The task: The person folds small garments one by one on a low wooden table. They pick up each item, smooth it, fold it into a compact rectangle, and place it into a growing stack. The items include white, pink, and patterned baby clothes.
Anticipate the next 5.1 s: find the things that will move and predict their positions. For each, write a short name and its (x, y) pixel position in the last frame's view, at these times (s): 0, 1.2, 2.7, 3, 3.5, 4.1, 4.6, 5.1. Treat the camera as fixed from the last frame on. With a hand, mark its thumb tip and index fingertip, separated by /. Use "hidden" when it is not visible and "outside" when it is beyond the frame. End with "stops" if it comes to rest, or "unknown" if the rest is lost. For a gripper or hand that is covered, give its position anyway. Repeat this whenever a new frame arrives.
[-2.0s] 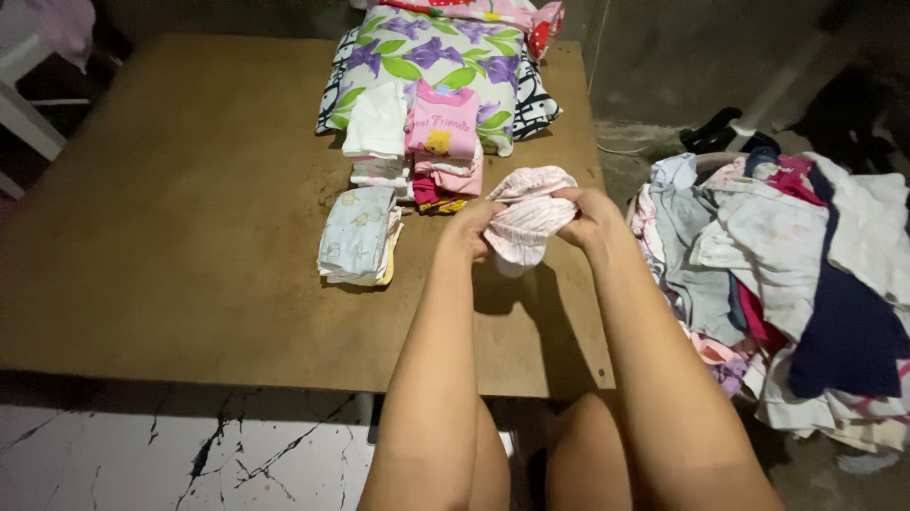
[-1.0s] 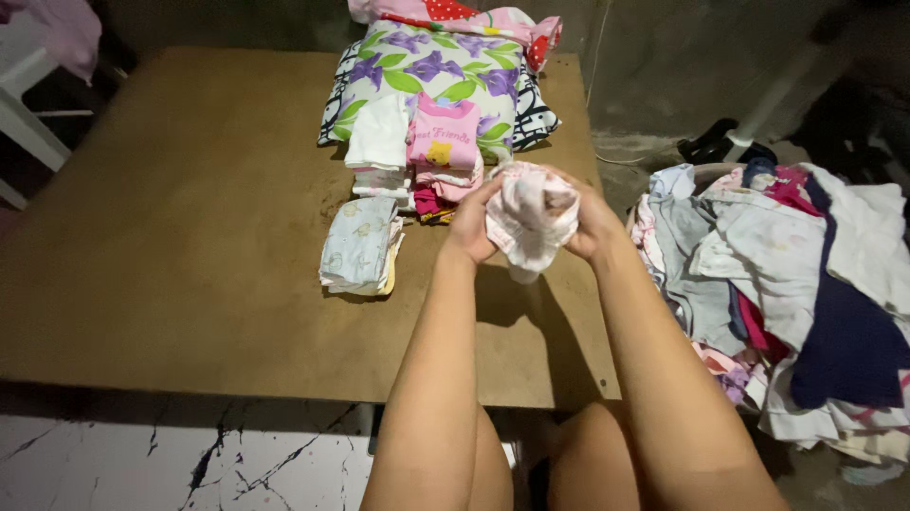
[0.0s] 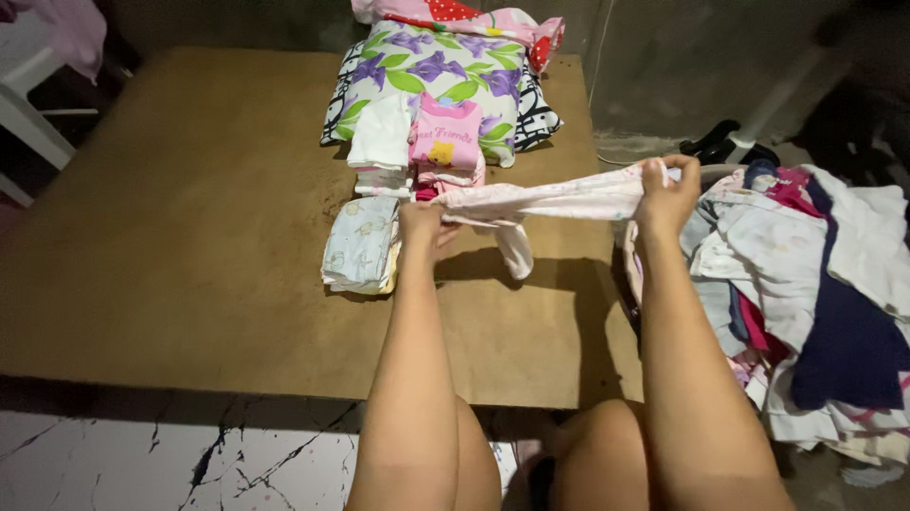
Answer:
pale pink patterned baby pants: (519, 207) (530, 231) (529, 222) (537, 222) (521, 227) (507, 203) (502, 214) (513, 235)
left hand: (445, 204)/(444, 203) (489, 203)/(496, 171) (509, 197)/(491, 185) (507, 192)/(523, 191) (529, 177)/(544, 183) (453, 159)/(451, 153) (530, 151)/(534, 151) (493, 160)/(500, 151)
right hand: (650, 164)/(661, 166) (551, 184)/(539, 173) (547, 195)/(539, 186) (559, 183)/(539, 182) (578, 162)/(571, 173) (614, 180)/(612, 170) (594, 165)/(591, 135) (573, 195)/(571, 192)

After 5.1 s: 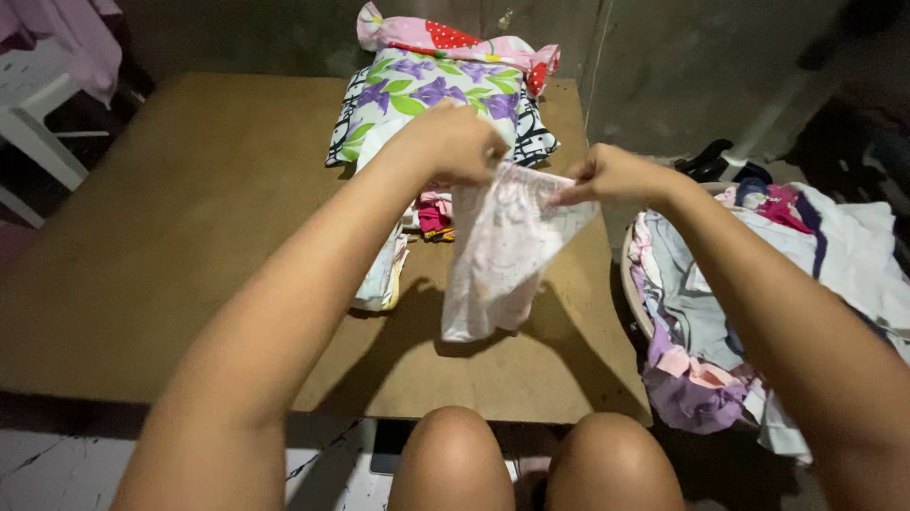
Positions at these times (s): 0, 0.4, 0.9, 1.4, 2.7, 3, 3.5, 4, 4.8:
pale pink patterned baby pants: (505, 244) (523, 159) (524, 198) (551, 157) (571, 213) (577, 206) (580, 213) (588, 224) (508, 188)
left hand: (484, 173)/(491, 164) (467, 142)/(476, 126) (494, 128)/(487, 125) (506, 136)/(511, 115) (575, 157)/(588, 142) (611, 137)/(609, 125) (624, 143)/(617, 128) (657, 154)/(625, 113) (484, 172)/(506, 121)
right hand: (561, 206)/(560, 203) (570, 150)/(575, 137) (604, 148)/(599, 132) (614, 118)/(621, 107) (595, 198)/(585, 199) (581, 280)/(568, 276) (594, 268)/(581, 266) (559, 259)/(545, 257) (558, 243)/(530, 237)

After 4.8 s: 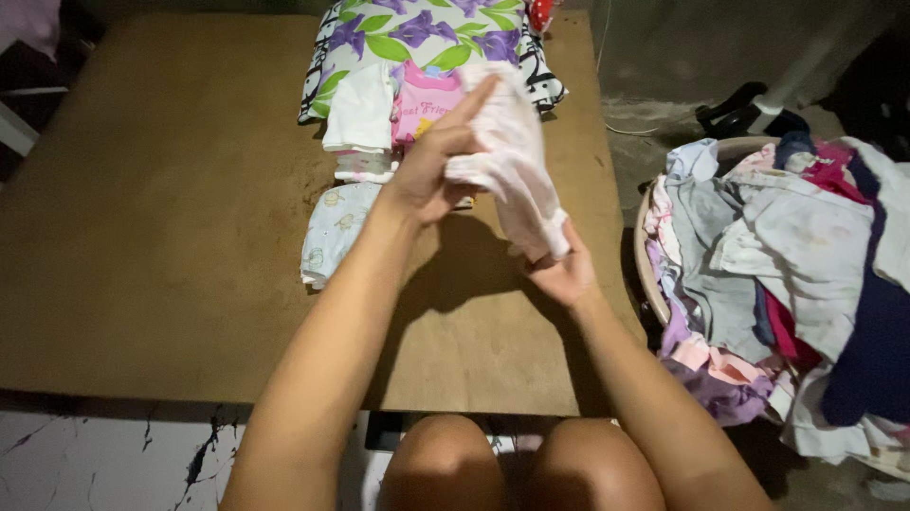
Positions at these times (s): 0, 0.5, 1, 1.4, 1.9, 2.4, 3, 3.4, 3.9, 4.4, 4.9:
pale pink patterned baby pants: (509, 159) (500, 254) (499, 247) (495, 253) (497, 250) (491, 247) (461, 248) (461, 249) (442, 247) (447, 244) (478, 229)
left hand: (475, 146)/(504, 76) (428, 275)/(431, 224) (470, 263)/(463, 234) (474, 287)/(456, 234) (496, 280)/(497, 245) (507, 260)/(508, 242) (482, 250)/(472, 227) (498, 231)/(501, 230) (424, 253)/(420, 233) (426, 259)/(413, 264) (459, 254)/(451, 229)
right hand: (568, 219)/(536, 211) (577, 232)/(588, 227) (568, 196)/(563, 194) (557, 241)/(581, 217) (563, 232)/(564, 230) (571, 208)/(573, 217) (493, 258)/(507, 226) (500, 239)/(505, 230) (435, 264)/(431, 241) (434, 281)/(426, 244) (460, 216)/(452, 225)

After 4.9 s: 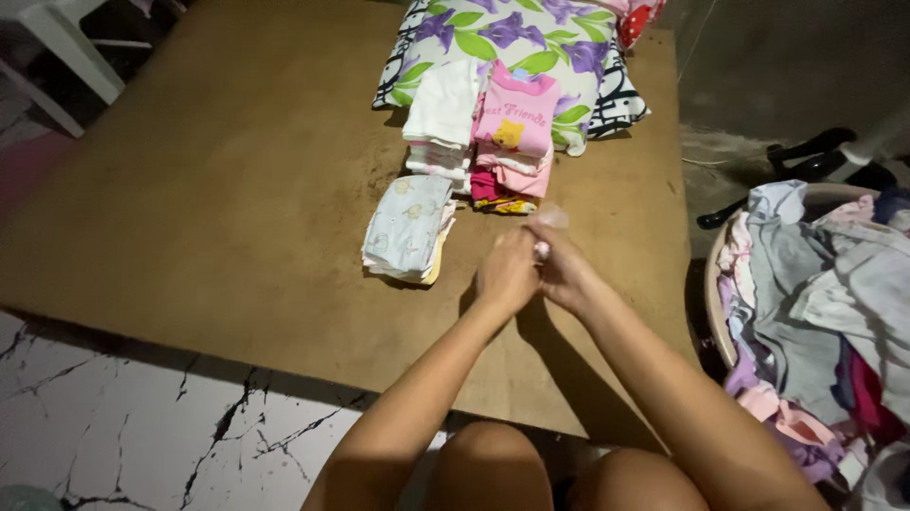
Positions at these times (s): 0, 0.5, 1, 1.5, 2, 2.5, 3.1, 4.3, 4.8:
pale pink patterned baby pants: (543, 241) (447, 204) (415, 215) (402, 211) (383, 213) (393, 207) stops
white baby pants: hidden hidden hidden hidden hidden outside outside (888, 187) (651, 215)
left hand: (534, 266)/(529, 239) (415, 183)/(388, 154) (378, 214)/(373, 185) (393, 203)/(377, 174) (422, 169)/(393, 129) (905, 190)/outside outside (787, 125)/(825, 104) (596, 183)/(600, 180)
right hand: (538, 227)/(524, 235) (466, 186)/(456, 176) (416, 219)/(456, 195) (405, 207)/(399, 206) (433, 189)/(433, 192) outside/(855, 177) outside outside/(883, 160) (700, 185)/(683, 169)

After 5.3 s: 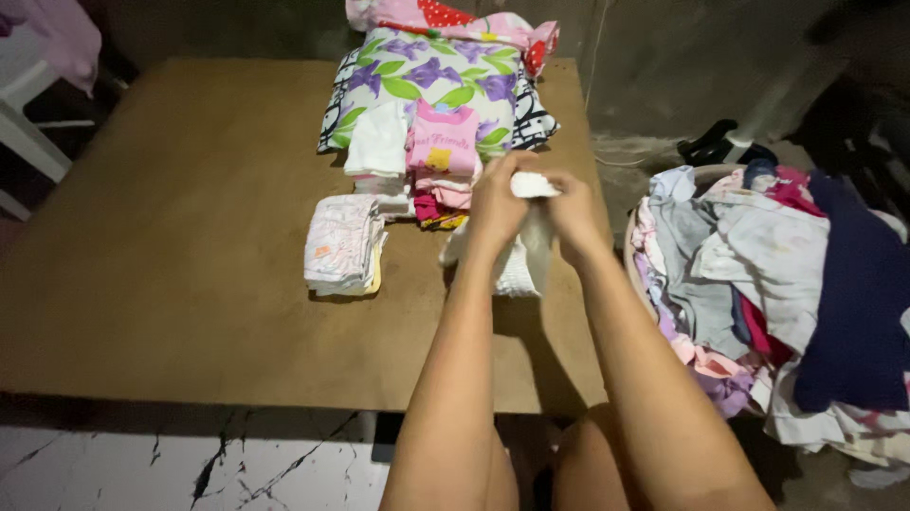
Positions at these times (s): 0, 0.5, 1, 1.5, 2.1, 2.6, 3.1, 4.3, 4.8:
white baby pants: (520, 234) (521, 253) (524, 250) (531, 245) (527, 244) (532, 243) (526, 238) (532, 230) (533, 211)
left hand: (522, 192)/(526, 162) (488, 205)/(497, 183) (502, 201)/(505, 198) (507, 200)/(521, 200) (512, 220)/(519, 214) (528, 213)/(527, 190) (508, 208)/(492, 184) (530, 210)/(535, 182) (475, 217)/(472, 194)
right hand: (542, 193)/(539, 177) (554, 222)/(553, 224) (535, 243)/(536, 226) (538, 219)/(531, 195) (537, 200)/(528, 189) (545, 212)/(543, 199) (520, 205)/(531, 179) (589, 160)/(569, 158) (656, 157)/(650, 157)

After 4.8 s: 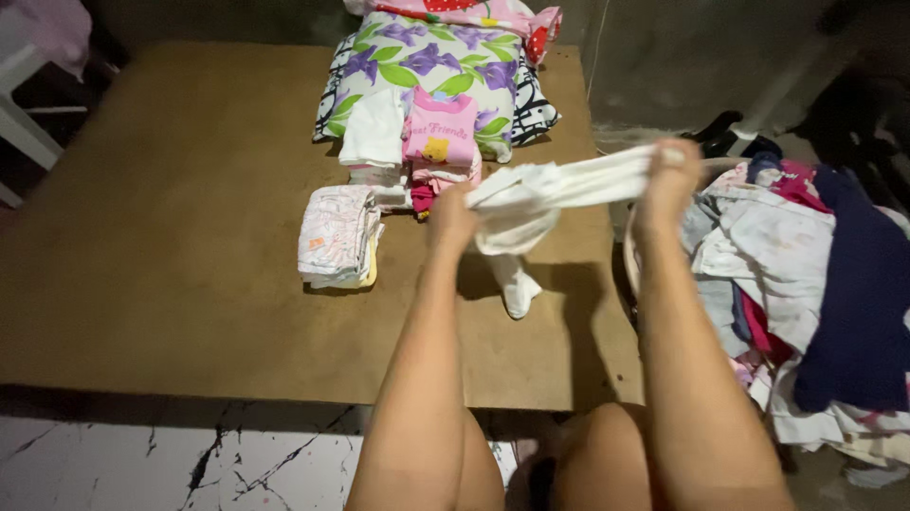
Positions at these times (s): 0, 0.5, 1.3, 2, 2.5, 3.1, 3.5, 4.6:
white baby pants: (533, 206) (518, 217) (539, 248) (540, 250) (529, 241) (537, 237) (532, 243) (545, 243)
left hand: (474, 211)/(472, 187) (513, 187)/(505, 168) (508, 187)/(508, 168) (502, 192)/(507, 174) (513, 195)/(529, 189) (506, 190)/(479, 166) (513, 201)/(528, 195) (534, 198)/(544, 195)
right hand: (660, 151)/(654, 151) (541, 219)/(558, 146) (539, 222)/(537, 189) (530, 208)/(531, 191) (546, 188)/(526, 184) (548, 194)/(564, 165) (550, 186)/(534, 183) (563, 194)/(562, 165)

